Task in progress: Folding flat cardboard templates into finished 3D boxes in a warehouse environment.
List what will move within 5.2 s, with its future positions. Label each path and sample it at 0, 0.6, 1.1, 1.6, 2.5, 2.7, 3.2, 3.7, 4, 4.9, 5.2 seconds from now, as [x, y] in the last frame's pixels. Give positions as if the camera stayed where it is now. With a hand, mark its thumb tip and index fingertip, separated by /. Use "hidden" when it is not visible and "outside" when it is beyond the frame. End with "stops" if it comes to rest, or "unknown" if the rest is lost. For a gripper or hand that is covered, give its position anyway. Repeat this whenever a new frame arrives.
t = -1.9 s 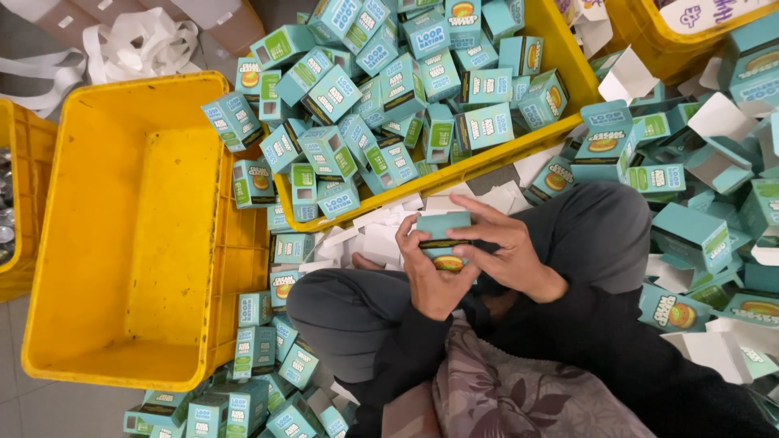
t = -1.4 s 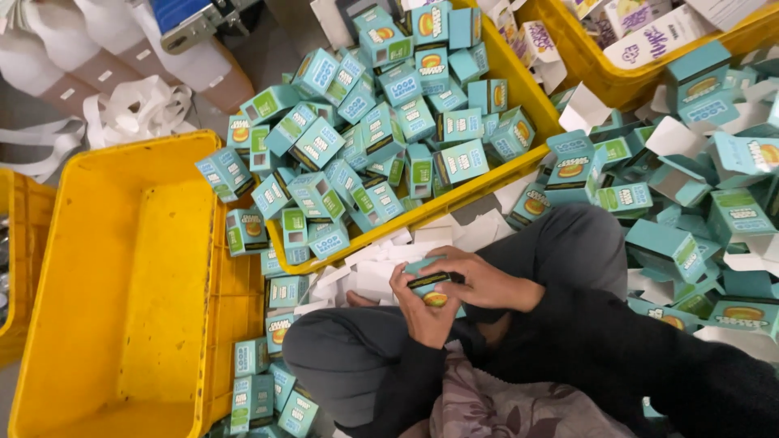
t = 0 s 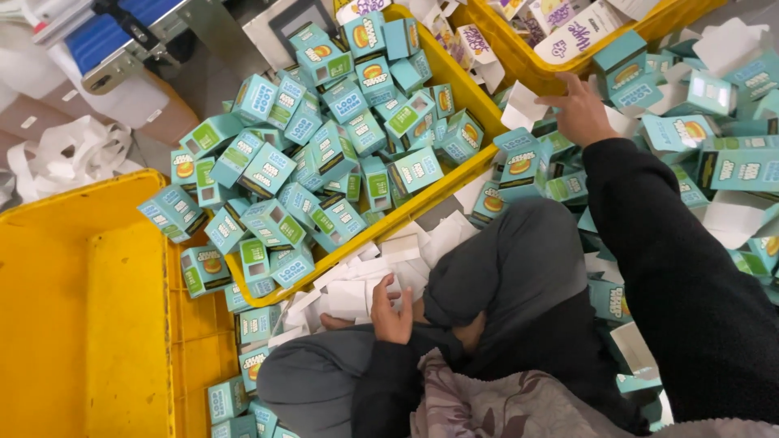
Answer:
teal printed cardboard box: [532, 116] [524, 118] [396, 247] [347, 274] [356, 276] [359, 276] [368, 272] stops
white folded cardboard insert: hidden hidden hidden hidden [412, 249] [399, 266] hidden hidden hidden hidden hidden
left hand: [409, 292]/[392, 275] [409, 289]/[396, 271] [420, 268]/[391, 243] [360, 292]/[335, 265] [356, 293]/[342, 269] [361, 293]/[348, 266] [358, 283]/[363, 269] [356, 284]/[360, 268] [358, 285]/[361, 267] stops
right hand: [562, 111]/[539, 100] [557, 90]/[557, 78] [401, 227]/[395, 207] [402, 265]/[399, 240] [412, 250]/[408, 236] [394, 267]/[390, 255] [381, 273]/[380, 272] [389, 272]/[379, 273] [395, 266]/[384, 270] [384, 275]/[380, 285] [377, 275]/[374, 285]

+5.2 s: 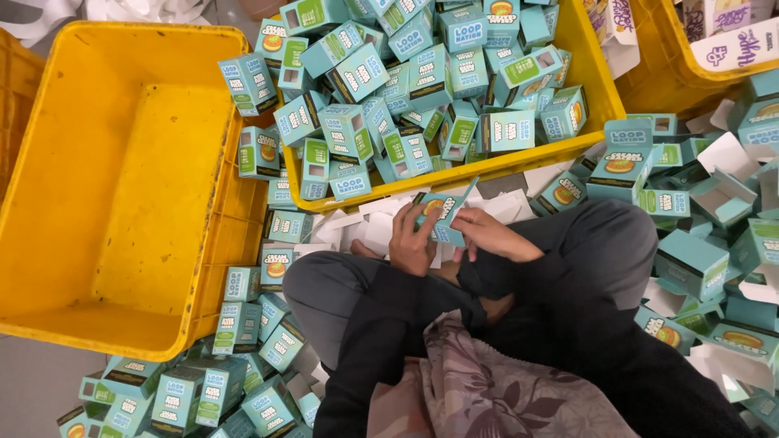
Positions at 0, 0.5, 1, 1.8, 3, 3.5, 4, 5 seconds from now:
teal printed cardboard box: [443, 215] [447, 225] [450, 233] [438, 224] stops
left hand: [430, 225]/[442, 208] [438, 227]/[451, 212] [446, 246]/[444, 209] [444, 224]/[418, 198] [462, 249]/[401, 199] [463, 249]/[401, 198] [463, 248]/[398, 201] [463, 247]/[404, 197]
right hand: [448, 219]/[439, 229] [463, 218]/[463, 234] [470, 195]/[443, 232] [447, 223]/[445, 191] [446, 204]/[439, 198] [443, 205]/[438, 201] [438, 226]/[433, 204] [431, 227]/[424, 202]

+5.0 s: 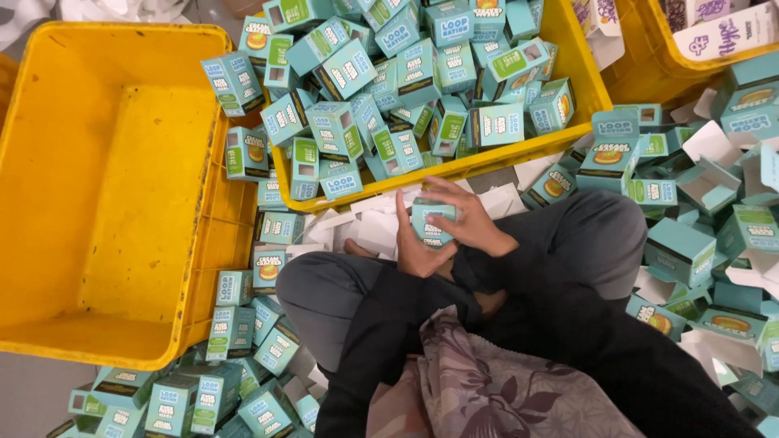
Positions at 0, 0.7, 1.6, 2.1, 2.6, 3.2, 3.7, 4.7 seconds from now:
teal printed cardboard box: [433, 223] [427, 216] [471, 47] stops
teal printed cardboard box: [609, 156] [609, 156] [609, 156] [620, 144] [467, 221] [377, 209] stops
left hand: [458, 240]/[398, 191] [452, 233]/[386, 198] [436, 230]/[424, 204] [440, 224]/[437, 209] [480, 243]/[453, 203] [404, 216]/[375, 211] stops
right hand: [425, 220]/[418, 195] [435, 221]/[436, 173] [549, 171]/[542, 159] [646, 127]/[650, 123] [477, 192]/[467, 185] [483, 217]/[486, 213] [452, 234]/[456, 213] [505, 239]/[506, 241]

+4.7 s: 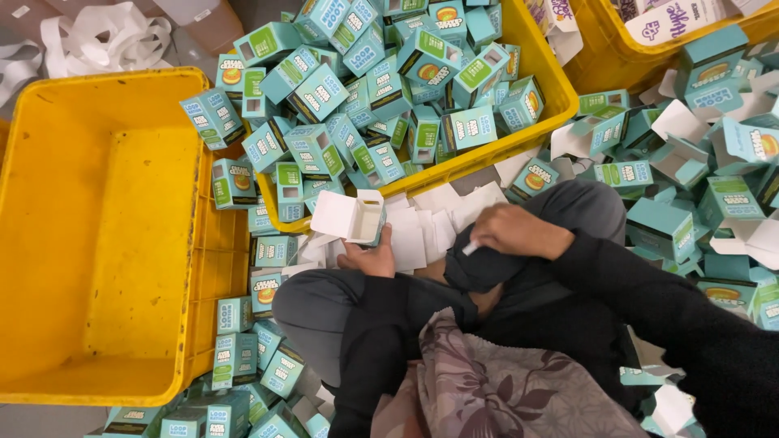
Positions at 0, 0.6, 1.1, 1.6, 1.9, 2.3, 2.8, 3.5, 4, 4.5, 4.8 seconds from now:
teal printed cardboard box: [362, 220] [366, 219] [379, 224] [392, 223] [390, 225] [388, 227] [384, 228] [384, 227] [397, 235] [413, 250] [418, 262]
white folded cardboard insert: [472, 247] [479, 248] [482, 244] [440, 198] [413, 215] [399, 220] hidden hidden hidden hidden hidden
left hand: [387, 233]/[350, 227] [393, 232]/[354, 224] [400, 235]/[368, 220] [406, 235]/[380, 215] [406, 236]/[383, 215] [399, 233]/[381, 214] [401, 234]/[375, 214] [406, 236]/[376, 217] [421, 249]/[389, 225] [431, 268]/[364, 228] [433, 285]/[405, 249]
right hand: [480, 241]/[482, 243] [493, 258]/[478, 231] [500, 254]/[472, 228] [449, 207]/[432, 188] [425, 216]/[402, 221] [418, 221]/[398, 210] [405, 234]/[382, 233] [388, 230]/[383, 232] [423, 233]/[423, 190] [434, 258]/[430, 208] [440, 266]/[427, 244]

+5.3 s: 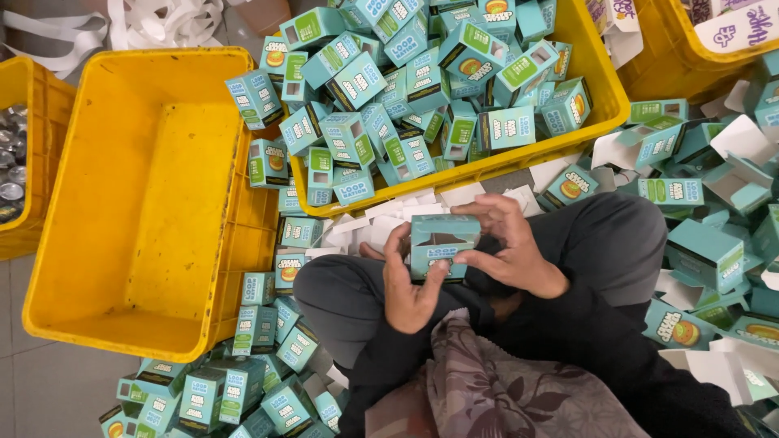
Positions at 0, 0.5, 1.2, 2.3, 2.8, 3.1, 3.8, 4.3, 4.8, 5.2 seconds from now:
teal printed cardboard box: [443, 246] [435, 245] [432, 245] [428, 240] [438, 241] [435, 236] [433, 236] [481, 251] outside outside
left hand: [448, 263]/[408, 224] [463, 259]/[372, 227] [459, 257]/[366, 225] [462, 249]/[362, 213] [473, 251]/[386, 210] [470, 243]/[404, 211] [468, 244]/[413, 221] [482, 283]/[424, 208] [361, 217]/[346, 202] [364, 216]/[352, 204]
right hand: [455, 257]/[473, 202] [443, 234]/[443, 222] [443, 229]/[428, 219] [432, 238]/[409, 223] [437, 237]/[416, 226] [434, 240]/[436, 216] [436, 235]/[436, 223] [482, 257]/[478, 232] [564, 19]/outside outside

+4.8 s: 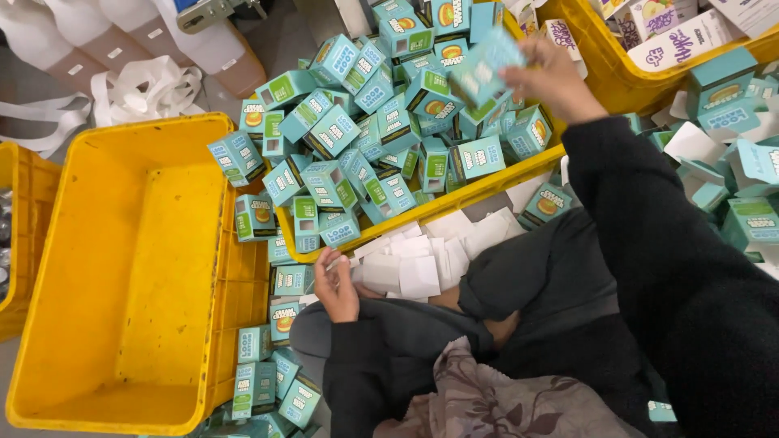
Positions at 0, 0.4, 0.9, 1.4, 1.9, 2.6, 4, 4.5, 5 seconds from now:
teal printed cardboard box: [487, 67] [490, 37] [473, 89] stops
teal printed cardboard box: [595, 169] [595, 169] [595, 169] [597, 164] [619, 136] [370, 246] [371, 243] [375, 243] [382, 246]
white folded cardboard insert: hidden hidden hidden hidden hidden hidden [419, 274] [441, 237] [432, 240]
left hand: [345, 262]/[330, 249] [348, 261]/[337, 250] [347, 258]/[332, 250] [352, 255]/[335, 247] [391, 260]/[374, 244] [394, 250]/[361, 238] [392, 249]/[366, 246] [396, 249]/[366, 242] [399, 254]/[373, 234]
right hand: [506, 75]/[508, 55] [493, 58]/[515, 25] [584, 155]/[581, 147] [595, 163]/[598, 142] [651, 112]/[652, 111] [430, 244]/[428, 225] [426, 288]/[417, 259] [441, 253]/[445, 227] [441, 241]/[433, 226]

